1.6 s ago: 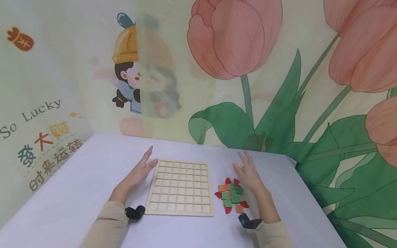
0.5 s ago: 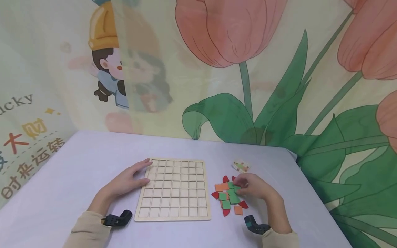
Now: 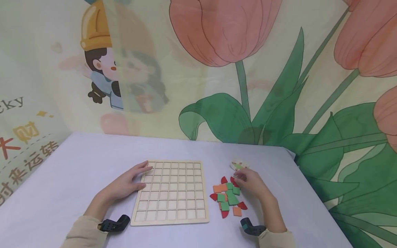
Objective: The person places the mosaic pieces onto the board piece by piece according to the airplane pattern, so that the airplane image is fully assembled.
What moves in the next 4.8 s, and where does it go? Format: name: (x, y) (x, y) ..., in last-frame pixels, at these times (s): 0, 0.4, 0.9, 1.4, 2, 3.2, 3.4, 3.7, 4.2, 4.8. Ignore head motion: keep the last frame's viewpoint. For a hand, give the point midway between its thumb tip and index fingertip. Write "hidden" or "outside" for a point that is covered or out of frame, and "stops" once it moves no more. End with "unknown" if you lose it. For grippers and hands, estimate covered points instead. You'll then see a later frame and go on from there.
red quarter-circle tile: (233, 180) (233, 181) (231, 179) (228, 171) (202, 171) (198, 170) (198, 170) (198, 178) stops
right hand: (234, 179) (231, 180) (230, 182) (225, 174) (202, 172) (198, 170) (198, 170) (195, 175) (196, 178) (194, 179)

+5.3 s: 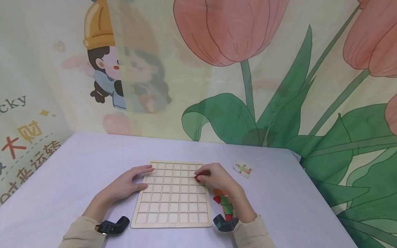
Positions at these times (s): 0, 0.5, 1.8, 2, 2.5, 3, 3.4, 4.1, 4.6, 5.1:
right hand: (195, 178) (198, 179) (196, 181) (196, 182) (195, 182) (197, 182) (202, 180) (228, 188) (225, 182) (232, 189)

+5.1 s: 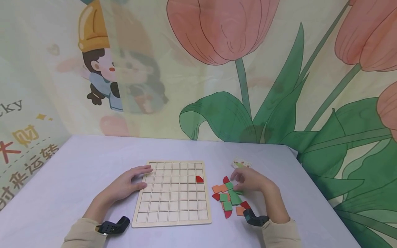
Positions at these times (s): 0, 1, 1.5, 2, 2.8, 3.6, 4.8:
orange square tile: (223, 188) (208, 180) (200, 186) stops
red quarter-circle tile: (226, 180) hidden hidden hidden hidden (227, 178) (207, 185)
right hand: (231, 186) (207, 182) (199, 189) (199, 190) (200, 188) (221, 183) (206, 186)

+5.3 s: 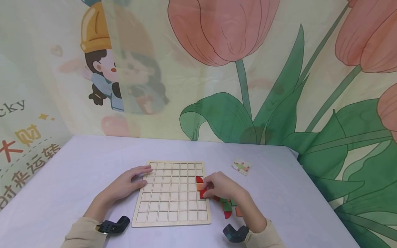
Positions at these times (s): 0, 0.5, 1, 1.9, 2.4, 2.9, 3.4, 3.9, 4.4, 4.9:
orange square tile: (214, 189) (214, 189) (214, 189) (214, 189) (214, 189) (214, 189) (214, 189) (214, 188) (212, 182) (194, 181)
right hand: (202, 195) (199, 197) (199, 197) (200, 197) (222, 187) (226, 186) (212, 190) (211, 190) (209, 183) (193, 181)

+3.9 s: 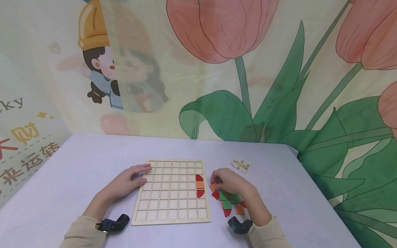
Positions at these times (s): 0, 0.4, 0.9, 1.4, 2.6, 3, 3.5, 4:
orange square tile: (213, 187) (212, 180) (194, 179) (192, 184) (192, 193) stops
right hand: (211, 188) (209, 181) (193, 180) (190, 184) (190, 192) (190, 193) (190, 194) (197, 190)

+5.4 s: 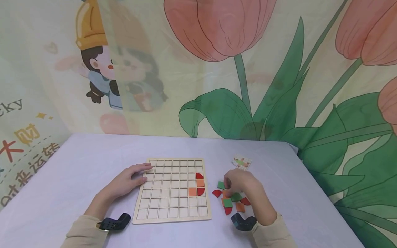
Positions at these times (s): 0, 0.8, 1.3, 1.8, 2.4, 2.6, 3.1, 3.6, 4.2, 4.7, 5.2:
orange square tile: (226, 195) (225, 195) (226, 195) (226, 196) (225, 191) (223, 187) (207, 173) (194, 178) (193, 182) stops
right hand: (226, 194) (225, 196) (225, 196) (226, 197) (223, 195) (222, 191) (206, 174) (193, 178) (192, 180) (190, 182) (190, 184)

